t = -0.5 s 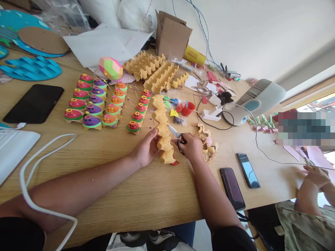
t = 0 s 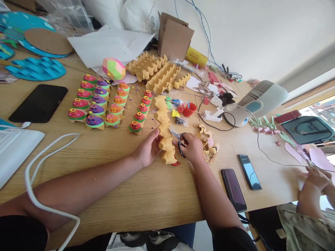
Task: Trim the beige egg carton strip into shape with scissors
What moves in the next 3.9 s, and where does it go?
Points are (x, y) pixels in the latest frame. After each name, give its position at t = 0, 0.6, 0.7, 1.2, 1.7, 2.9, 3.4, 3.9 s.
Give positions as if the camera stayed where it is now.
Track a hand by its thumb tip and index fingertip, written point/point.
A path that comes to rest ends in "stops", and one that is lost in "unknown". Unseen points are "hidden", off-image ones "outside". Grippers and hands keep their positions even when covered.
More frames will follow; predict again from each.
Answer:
beige egg carton strip: (165, 130) (164, 130) (164, 130) (166, 132) (169, 136) stops
left hand: (160, 128)/(165, 130) (159, 127)/(164, 130) (160, 128)/(164, 131) (161, 130)/(165, 131) (164, 133)/(169, 136) stops

